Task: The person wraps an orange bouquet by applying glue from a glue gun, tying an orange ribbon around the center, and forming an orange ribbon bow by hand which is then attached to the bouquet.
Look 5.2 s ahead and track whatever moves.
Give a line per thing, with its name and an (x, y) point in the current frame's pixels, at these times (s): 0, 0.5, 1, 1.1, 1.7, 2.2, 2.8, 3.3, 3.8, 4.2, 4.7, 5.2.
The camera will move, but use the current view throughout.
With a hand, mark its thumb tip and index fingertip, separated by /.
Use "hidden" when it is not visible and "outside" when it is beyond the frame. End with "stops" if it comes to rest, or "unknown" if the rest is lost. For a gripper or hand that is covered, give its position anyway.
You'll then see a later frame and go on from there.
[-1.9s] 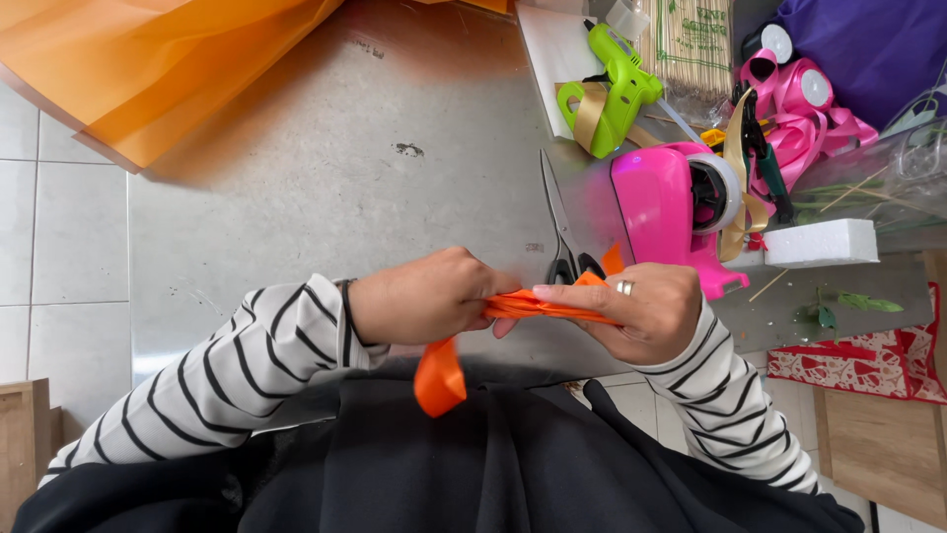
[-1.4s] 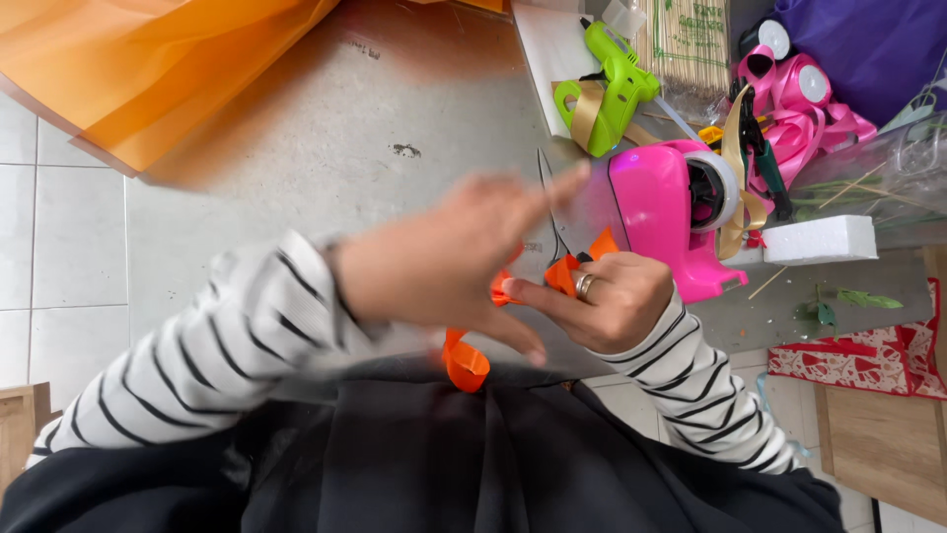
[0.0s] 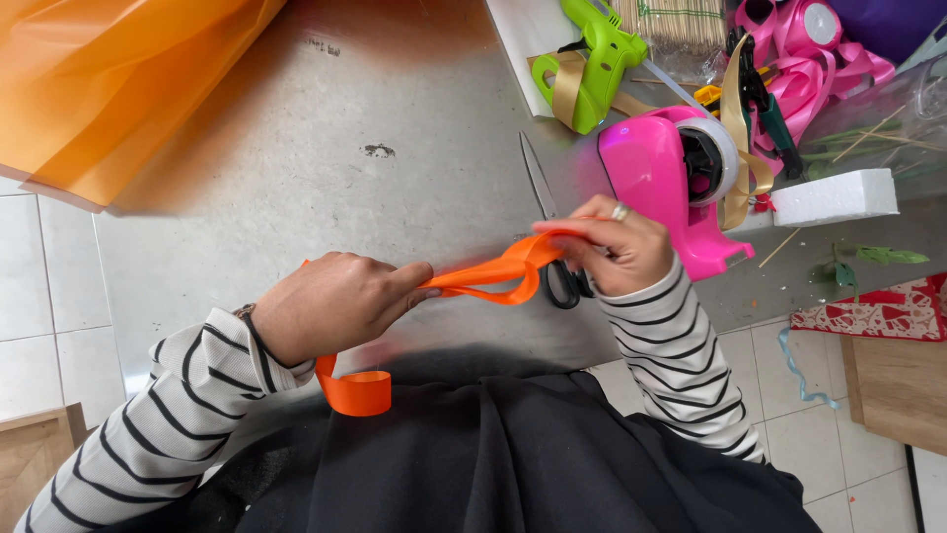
orange satin ribbon bow: (473, 275) (476, 285) (478, 292) (478, 277) (453, 224) (503, 271) (460, 290) (489, 280) (464, 290) (461, 289) (466, 308) (443, 282)
left hand: (421, 299)/(420, 290) (409, 336)/(409, 291) (401, 320)/(419, 278) (395, 320)/(405, 280) (428, 257)/(443, 258) (485, 301)/(477, 299) (481, 308)/(474, 255) (477, 301)/(475, 280) (495, 301)/(487, 291) (493, 311)/(486, 310) (496, 337)/(484, 330) (500, 286)/(480, 288)
right hand: (555, 245)/(550, 236) (605, 298)/(608, 253) (601, 304)/(606, 239) (604, 304)/(610, 264) (620, 209)/(615, 193) (480, 244)/(508, 249) (468, 299)/(466, 290) (498, 318)/(485, 267) (499, 274)/(497, 278) (534, 278)/(512, 263) (572, 238)/(556, 237) (474, 314)/(476, 322)

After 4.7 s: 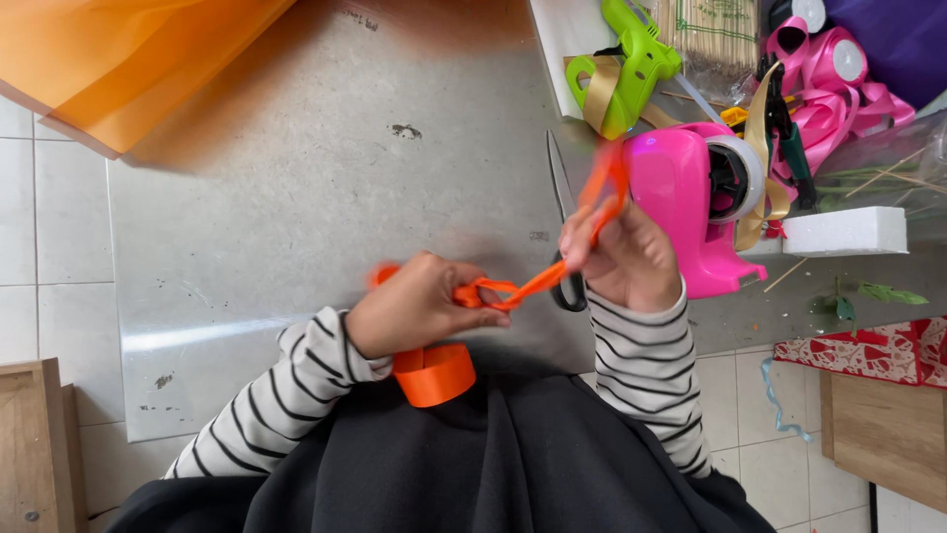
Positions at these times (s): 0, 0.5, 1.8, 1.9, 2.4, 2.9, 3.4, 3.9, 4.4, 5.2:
orange satin ribbon bow: (481, 293) (462, 264) (442, 246) (428, 239) (468, 287) (504, 282) (497, 298) (510, 334) (518, 258) (525, 266)
left hand: (508, 326)/(496, 318) (522, 272)/(500, 273) (472, 264)/(498, 285) (475, 264)/(491, 288) (449, 264)/(492, 280) (495, 302)/(508, 277) (483, 307)/(489, 252) (494, 341)/(514, 262) (492, 275)/(513, 254) (514, 297)/(506, 306)
right hand: (597, 234)/(580, 231) (489, 300)/(489, 309) (494, 323)/(496, 308) (492, 329)/(506, 327) (500, 319)/(495, 233) (525, 270)/(515, 263) (505, 282)/(503, 270) (510, 340)/(500, 313) (504, 282)/(503, 271) (517, 270)/(536, 253)

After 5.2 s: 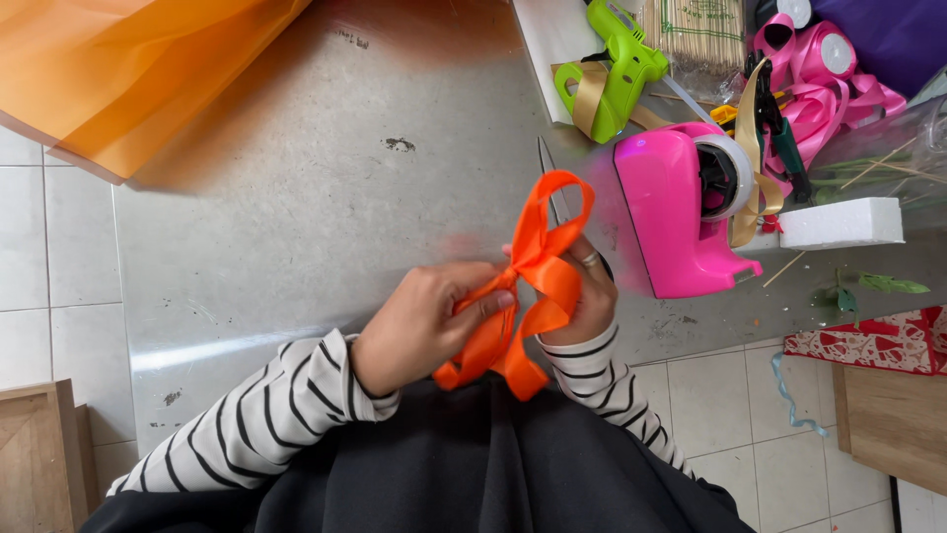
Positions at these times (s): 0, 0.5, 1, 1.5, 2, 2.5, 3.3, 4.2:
orange satin ribbon bow: (518, 274) (530, 274) (520, 273) (517, 279) (537, 328) (509, 275) (509, 274) (525, 268)
left hand: (508, 306)/(501, 314) (529, 307)/(516, 252) (533, 308)/(530, 265) (520, 299)/(521, 278) (531, 354)/(536, 354) (506, 285)/(516, 283) (501, 287)/(511, 245) (534, 294)/(512, 215)
right hand: (510, 278)/(529, 261) (520, 288)/(550, 265) (536, 297)/(555, 275) (557, 268)/(587, 216) (578, 262)/(592, 214) (517, 311)/(520, 301) (552, 275)/(557, 280) (555, 323)/(553, 325)

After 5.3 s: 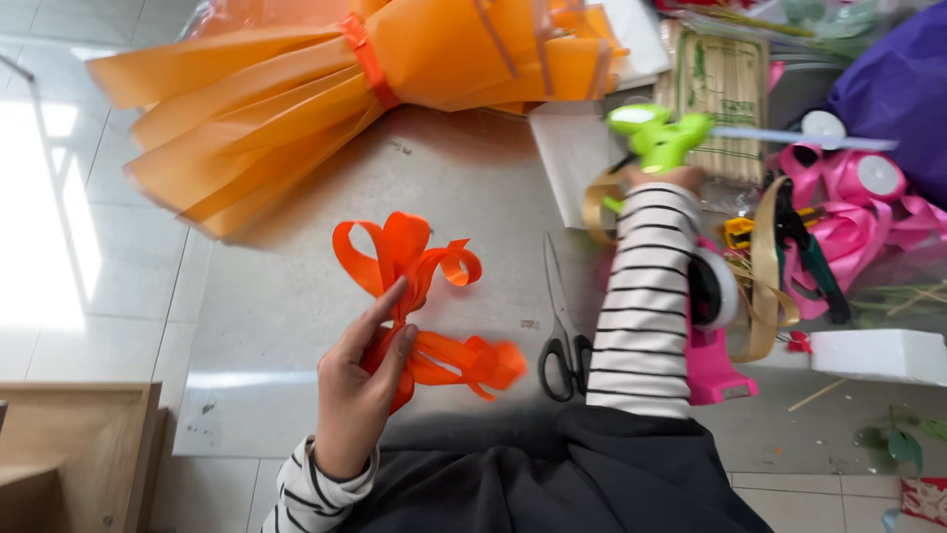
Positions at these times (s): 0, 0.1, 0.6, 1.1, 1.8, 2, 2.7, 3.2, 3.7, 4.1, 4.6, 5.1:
orange satin ribbon bow: (407, 303) (398, 298) (444, 290) (484, 297) (494, 294) (493, 296) (380, 307) (174, 344) outside (79, 294) (233, 289) (424, 322)
lime green glue gun: (657, 139) (710, 122) (692, 249) (573, 393) (562, 403) (564, 401) (632, 233) (616, 206) stops
bouquet wrapped in orange paper: (370, 67) (370, 67) (370, 67) (370, 67) (370, 67) (370, 67) (370, 67) (370, 67) (320, 65) (464, 169) stops
gold ribbon strip: (598, 204) (619, 195) (610, 258) (563, 281) (563, 281) (563, 281) (563, 281) (563, 281) (563, 281) (563, 281) (563, 281) hidden
left hand: (411, 339)/(404, 293) (407, 336)/(393, 286) (446, 332)/(452, 268) (460, 343)/(505, 286) (470, 340)/(520, 281) (470, 341)/(520, 282) (388, 347)/(377, 271) (200, 382)/(165, 303) (24, 363)/outside (98, 352)/(63, 261) (177, 395)/(204, 289) (327, 389)/(291, 230)
right hand: (624, 164)/(674, 157) (669, 155)/(694, 154) (669, 303)/(662, 234) (557, 411)/(567, 392) (553, 434)/(570, 390) (554, 420)/(571, 392) (626, 232)/(614, 219) (578, 239)/(574, 243) (313, 187)/(312, 178) (604, 319)/(565, 304) (309, 356)/(291, 360) (515, 335)/(530, 317)

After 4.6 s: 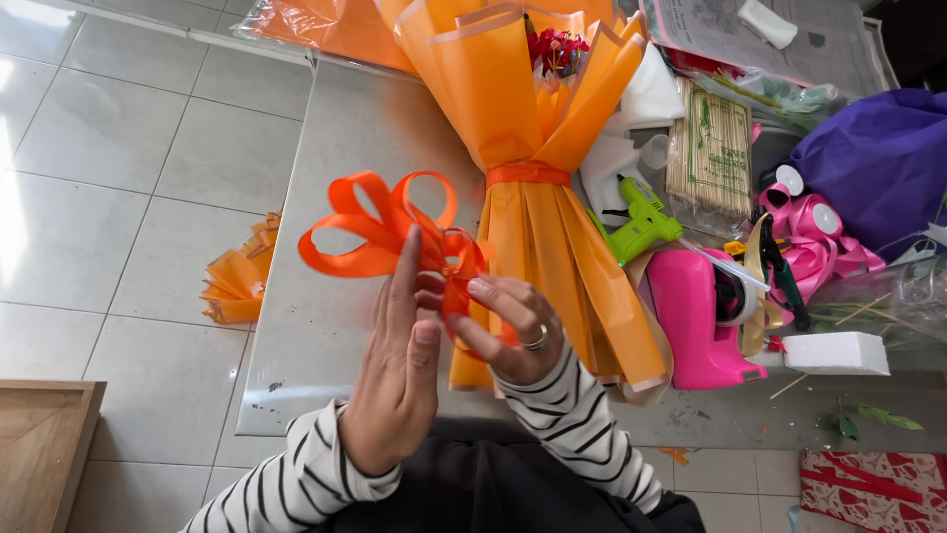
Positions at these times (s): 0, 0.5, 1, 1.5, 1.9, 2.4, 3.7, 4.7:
orange satin ribbon bow: (429, 252) (564, 296) (537, 186) (530, 181) (523, 185) (525, 179) (536, 176) (543, 176)
left hand: (428, 332)/(417, 248) (521, 341)/(465, 207) (524, 183)/(480, 163) (521, 186)/(483, 173) (496, 222)/(482, 229) (489, 286)/(494, 295) (558, 233)/(560, 233) (551, 252)/(552, 241)
right hand: (459, 322)/(458, 322) (617, 316)/(632, 302) (553, 199)/(567, 186) (553, 193)/(548, 183) (544, 202)/(537, 188) (543, 206)/(539, 186) (575, 257)/(588, 235) (561, 257)/(554, 256)

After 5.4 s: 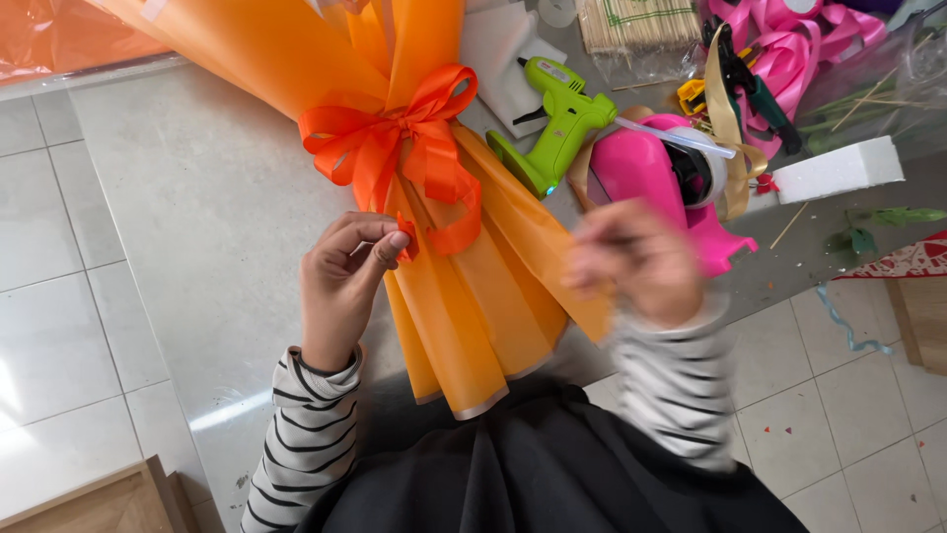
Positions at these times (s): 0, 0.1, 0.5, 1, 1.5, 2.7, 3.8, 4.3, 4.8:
orange satin ribbon bow: (400, 133) (398, 133) (395, 140) (385, 148) (388, 172) (360, 181) (386, 176) (393, 168) (397, 165)
black-handled scissors: hidden (607, 272) (583, 267) (591, 285) (714, 277) (509, 272) (588, 232) (628, 292) (601, 318)
left hand: (407, 240)/(409, 238) (401, 238)/(403, 243) (413, 246)/(408, 245) (406, 245)/(405, 245) (409, 223)/(409, 228) (440, 232)/(442, 235) (387, 235)/(385, 233) (442, 214)/(428, 223) (428, 240)/(416, 201)
right hand: (571, 254)/(577, 242) (652, 236)/(660, 227) (572, 298)/(580, 272) (590, 316)/(578, 269) (682, 330)/(695, 288) (512, 322)/(508, 290) (581, 278)/(596, 249) (620, 303)/(623, 267) (467, 280)/(460, 274)

